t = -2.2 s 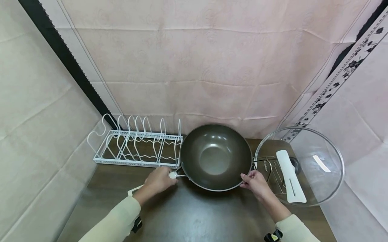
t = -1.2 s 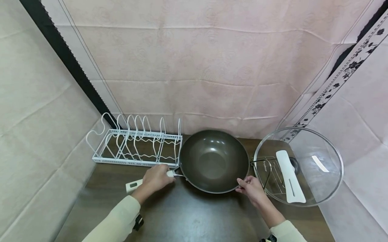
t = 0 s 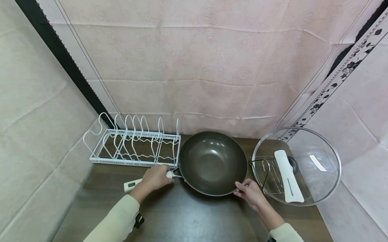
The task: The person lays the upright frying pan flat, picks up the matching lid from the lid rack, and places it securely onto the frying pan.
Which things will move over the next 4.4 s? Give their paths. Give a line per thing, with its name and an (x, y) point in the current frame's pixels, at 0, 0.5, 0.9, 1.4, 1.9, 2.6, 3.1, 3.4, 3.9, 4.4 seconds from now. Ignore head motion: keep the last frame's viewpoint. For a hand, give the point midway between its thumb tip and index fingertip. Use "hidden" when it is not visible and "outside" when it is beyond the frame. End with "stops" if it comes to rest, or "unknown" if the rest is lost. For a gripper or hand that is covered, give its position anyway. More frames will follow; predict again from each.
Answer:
left hand: (170, 179) (170, 179) (170, 179) (172, 177) (172, 173) (176, 172) (184, 170) (190, 171) (207, 173) (222, 172)
right hand: (238, 184) (238, 184) (238, 184) (238, 183) (240, 181) (247, 180) (254, 176) (256, 175) (261, 175) (266, 172)

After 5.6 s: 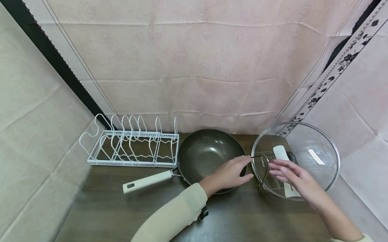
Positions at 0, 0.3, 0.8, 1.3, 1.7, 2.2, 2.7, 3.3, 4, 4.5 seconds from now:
left hand: (252, 166) (257, 165) (264, 166) (271, 168) stops
right hand: (275, 164) (276, 163) (279, 164) (285, 164) (291, 163) (298, 165) (302, 165) (300, 167) (296, 169) unknown

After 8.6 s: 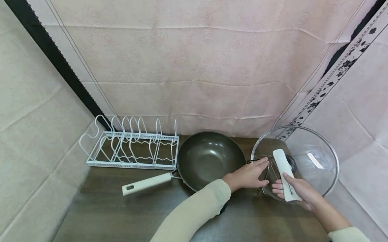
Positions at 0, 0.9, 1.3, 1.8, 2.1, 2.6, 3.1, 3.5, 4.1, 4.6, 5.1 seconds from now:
glass lid with white handle: (295, 165) (295, 165) (295, 165) (295, 164) (296, 163) (298, 160) (301, 158) (305, 156) (310, 154) (317, 150) (322, 145)
right hand: (277, 177) (280, 179) (280, 179) (281, 181) (281, 181) (283, 179) (286, 178) (289, 178) (294, 176) (298, 173) (302, 169)

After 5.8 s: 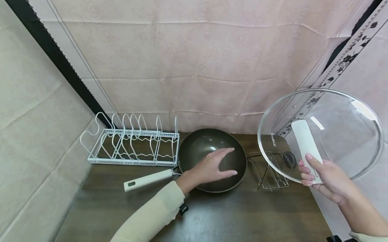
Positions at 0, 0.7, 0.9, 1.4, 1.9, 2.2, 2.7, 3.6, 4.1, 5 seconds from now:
glass lid with white handle: (320, 137) (303, 143) (299, 146) (287, 149) (279, 151) (278, 151) (272, 151) (252, 149) (241, 148) (228, 151)
left hand: (234, 161) (214, 160) (210, 161) (199, 163) (189, 164) (184, 164) (176, 166) (167, 172) stops
right hand: (303, 160) (294, 162) (292, 163) (286, 163) (284, 161) (284, 159) (279, 158) (259, 156) (247, 154) (231, 157)

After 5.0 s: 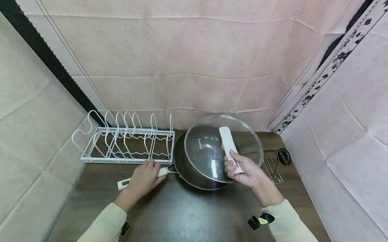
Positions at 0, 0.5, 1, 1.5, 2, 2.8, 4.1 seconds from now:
glass lid with white handle: (224, 149) (217, 154) (212, 156) (210, 157) stops
right hand: (228, 155) (219, 160) (214, 163) (212, 163) (211, 164) stops

